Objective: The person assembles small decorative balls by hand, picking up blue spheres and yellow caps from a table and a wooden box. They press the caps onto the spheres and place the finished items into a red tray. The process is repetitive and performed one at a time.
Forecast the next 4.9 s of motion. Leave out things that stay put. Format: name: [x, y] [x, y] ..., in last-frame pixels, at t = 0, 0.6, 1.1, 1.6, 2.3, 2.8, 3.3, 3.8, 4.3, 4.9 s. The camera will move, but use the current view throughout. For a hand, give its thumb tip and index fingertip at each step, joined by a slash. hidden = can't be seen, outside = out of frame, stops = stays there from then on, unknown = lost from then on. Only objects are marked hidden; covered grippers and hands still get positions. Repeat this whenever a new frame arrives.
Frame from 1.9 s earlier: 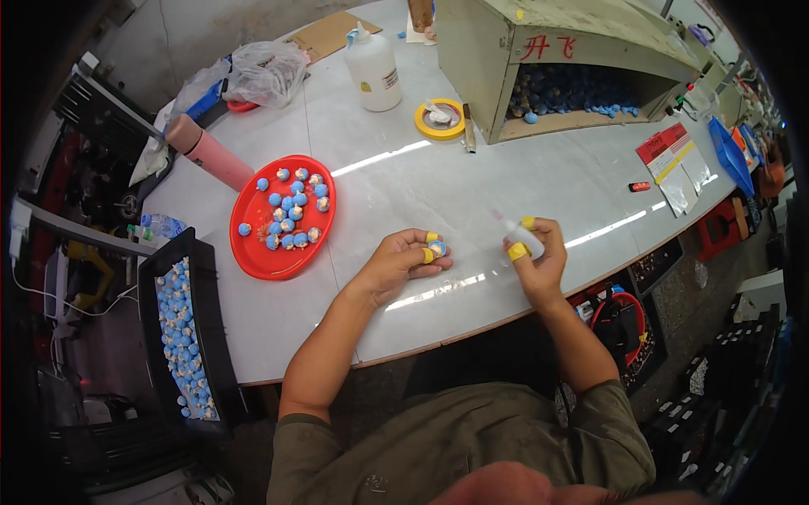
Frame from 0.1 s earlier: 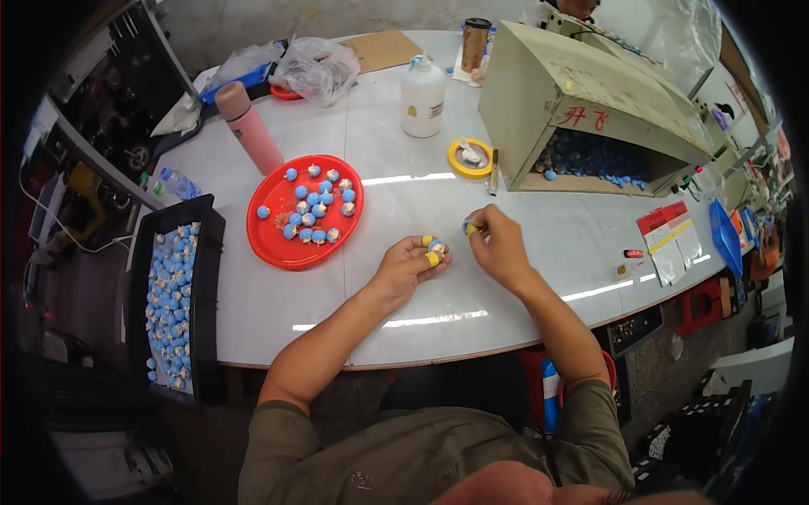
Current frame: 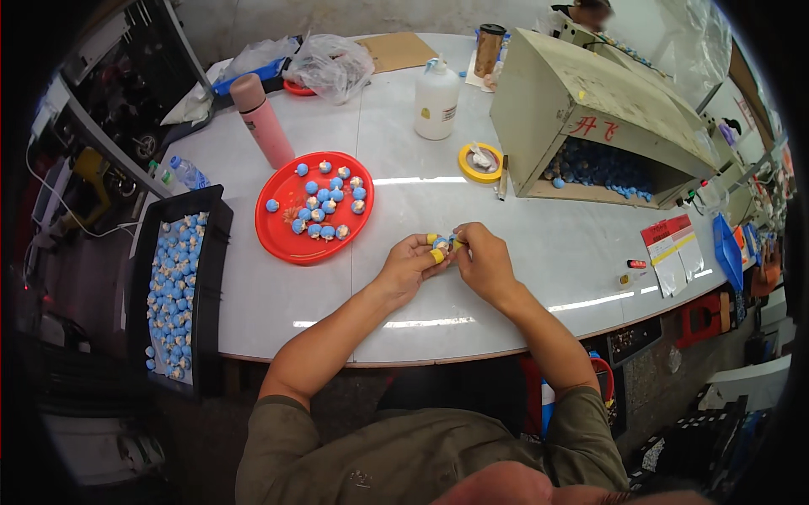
blue and cream ball: [441, 245] [446, 244] [450, 249] [450, 250] [452, 252] [447, 259] [449, 263] [448, 263] [444, 243] [445, 254]
left hand: [441, 251]/[441, 240] [437, 246]/[443, 241] [446, 253]/[450, 245] [446, 253]/[448, 245] [445, 249]/[450, 244] [443, 249]/[447, 253] [447, 251]/[450, 257] [446, 252]/[449, 256] [436, 240]/[439, 239] [440, 254]/[441, 252]
right hand: [464, 245]/[464, 237] [463, 255]/[464, 239] [467, 256]/[465, 239] [469, 256]/[464, 238] [460, 254]/[462, 246] [452, 248]/[456, 258] [455, 248]/[461, 263] [454, 248]/[460, 262] [447, 247]/[450, 239] [456, 260]/[449, 253]

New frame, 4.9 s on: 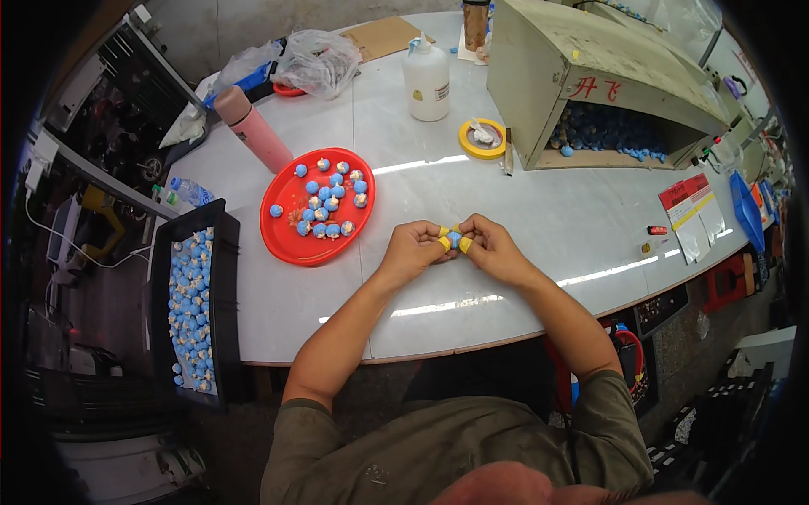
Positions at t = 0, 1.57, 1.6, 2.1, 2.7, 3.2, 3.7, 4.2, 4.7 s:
blue and cream ball: [454, 239] [454, 241] [453, 240] [451, 235] [380, 198] [349, 212] stops
small blue cap: [454, 236] [453, 240] [453, 239] [450, 234] [380, 196] hidden hidden hidden hidden
left hand: [449, 240]/[451, 236] [447, 241]/[448, 236] [446, 240]/[448, 235] [441, 231]/[444, 224] [372, 203]/[385, 195] [395, 211]/[411, 204] [404, 217]/[417, 209] [454, 236]/[445, 216] [445, 236]/[445, 225]
right hand: [466, 243]/[458, 237] [468, 244]/[459, 237] [467, 243]/[458, 236] [460, 236]/[453, 233] [473, 221]/[467, 210] [537, 173]/[541, 161] [562, 149]/[561, 144] [465, 235]/[465, 236] [620, 250]/[647, 247]

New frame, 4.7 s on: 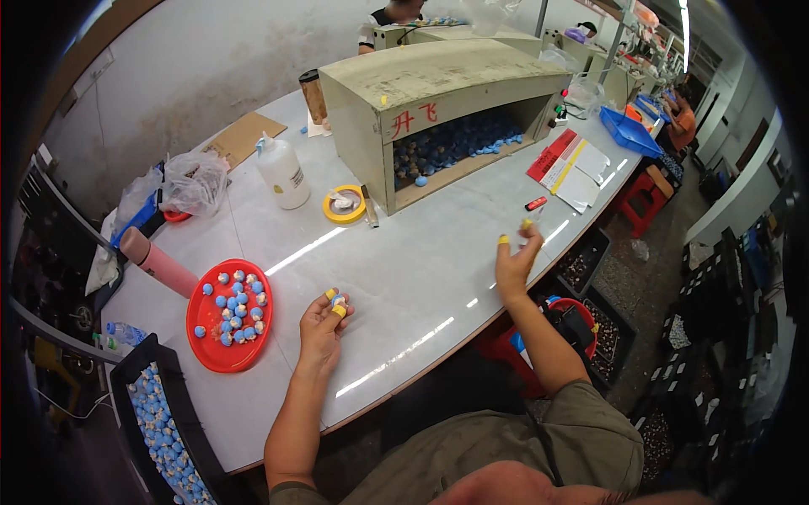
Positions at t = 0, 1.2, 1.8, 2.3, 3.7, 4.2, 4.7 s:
small translucent glue bottle: [527, 226] [401, 301] [396, 308] [395, 318] [395, 317] [403, 304] [488, 234]
blue and cream ball: [340, 302] [368, 314] [371, 318] [367, 314] [368, 315] [366, 313] [353, 306]
left hand: [339, 302]/[337, 293] [367, 316]/[370, 308] [371, 320]/[373, 312] [365, 314]/[369, 310] [367, 315]/[371, 311] [363, 314]/[368, 310] [350, 309]/[352, 299]
right hand: [503, 240]/[527, 224] [390, 308]/[388, 294] [386, 315]/[385, 302] [386, 321]/[385, 309] [387, 321]/[384, 308] [393, 309]/[395, 296] [483, 235]/[485, 226]

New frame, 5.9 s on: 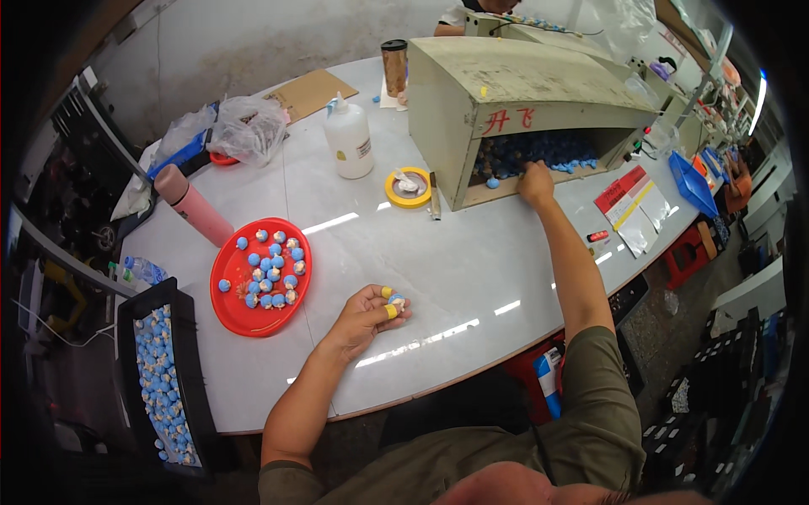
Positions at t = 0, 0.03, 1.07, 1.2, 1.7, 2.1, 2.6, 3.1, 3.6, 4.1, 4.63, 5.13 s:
blue and cream ball: [397, 303] [398, 304] [386, 280] [388, 279] [395, 282] [400, 285] [405, 289] [399, 286] [391, 290] [389, 293] [396, 299] [397, 299]
small blue cap: hidden hidden [391, 275] [390, 276] [398, 278] [402, 283] [405, 288] [400, 285] hidden hidden hidden hidden
left hand: [397, 306]/[395, 295] [397, 307]/[395, 295] [385, 286]/[383, 275] [383, 285]/[385, 276] [387, 288]/[393, 278] [394, 290]/[399, 281] [399, 292]/[403, 284] [390, 288]/[398, 283] [380, 285]/[388, 285] [382, 286]/[389, 288] [389, 290]/[394, 291] [388, 289]/[394, 293]
right hand: [527, 176]/[526, 165] [526, 176]/[525, 167] [397, 282]/[391, 267] [398, 282]/[392, 267] [403, 284]/[401, 268] [408, 290]/[405, 273] [415, 292]/[411, 278] [404, 289]/[405, 281] [392, 279]/[401, 291] [391, 280]/[401, 293] [399, 282]/[407, 295] [399, 282]/[406, 294]

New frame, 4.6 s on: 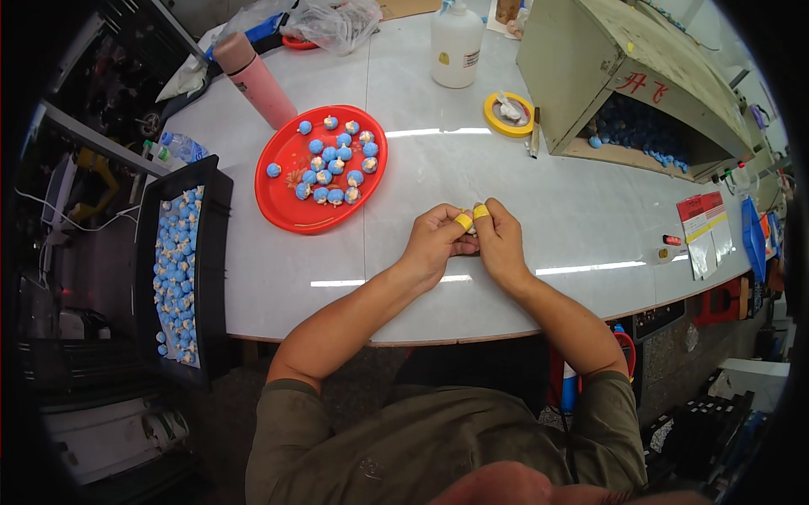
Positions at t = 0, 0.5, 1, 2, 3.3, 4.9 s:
blue and cream ball: [471, 227] [471, 228] [467, 226] [470, 209] [466, 216] [427, 178]
small blue cap: hidden hidden hidden [470, 208] [466, 215] [427, 176]
left hand: [467, 215]/[472, 218] [466, 214]/[471, 220] [463, 213]/[468, 219] [462, 212]/[464, 205] [460, 219]/[462, 212] [412, 181]/[428, 176]
right hand: [479, 211]/[483, 226] [479, 210]/[482, 225] [479, 209]/[477, 222] [479, 212]/[474, 204] [478, 221]/[471, 212] [489, 197]/[482, 189]

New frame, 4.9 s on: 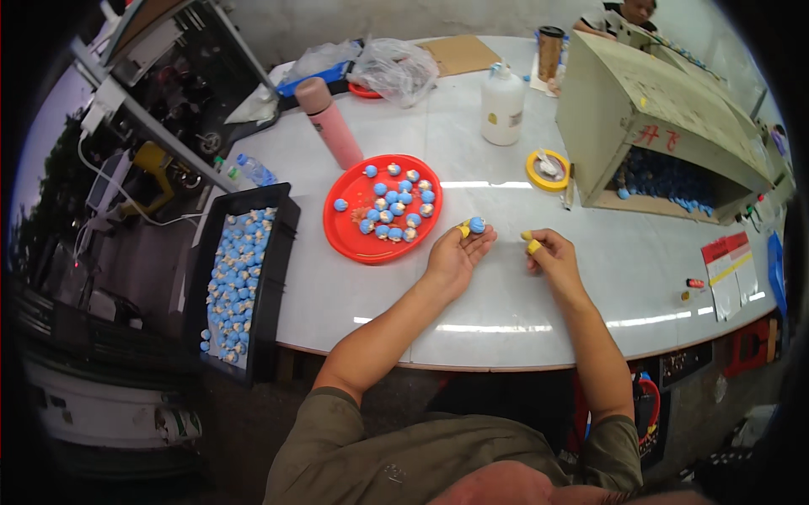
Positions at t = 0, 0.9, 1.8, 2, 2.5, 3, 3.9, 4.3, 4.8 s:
small translucent glue bottle: [685, 295] [685, 295] [685, 295] [685, 295] [685, 296] [549, 266] [551, 293] [544, 299] [544, 300]
blue and cream ball: hidden [627, 196] [514, 264] [499, 254] [510, 273] [510, 275] [518, 285] [515, 279] [514, 278]
left hand: [463, 227]/[477, 223] [477, 229]/[487, 242] [509, 252]/[523, 258] [502, 259]/[506, 248] [515, 274]/[519, 269] [510, 275]/[516, 268] [519, 286]/[523, 280] [515, 280]/[517, 274] [513, 280]/[516, 273]
right hand: [529, 244]/[523, 237] [623, 200]/[636, 192] [515, 271]/[523, 255] [548, 282]/[559, 265] [681, 292]/[696, 296] [546, 275]/[553, 253] [538, 292]/[545, 281] [533, 298]/[540, 286] [532, 299]/[539, 287]

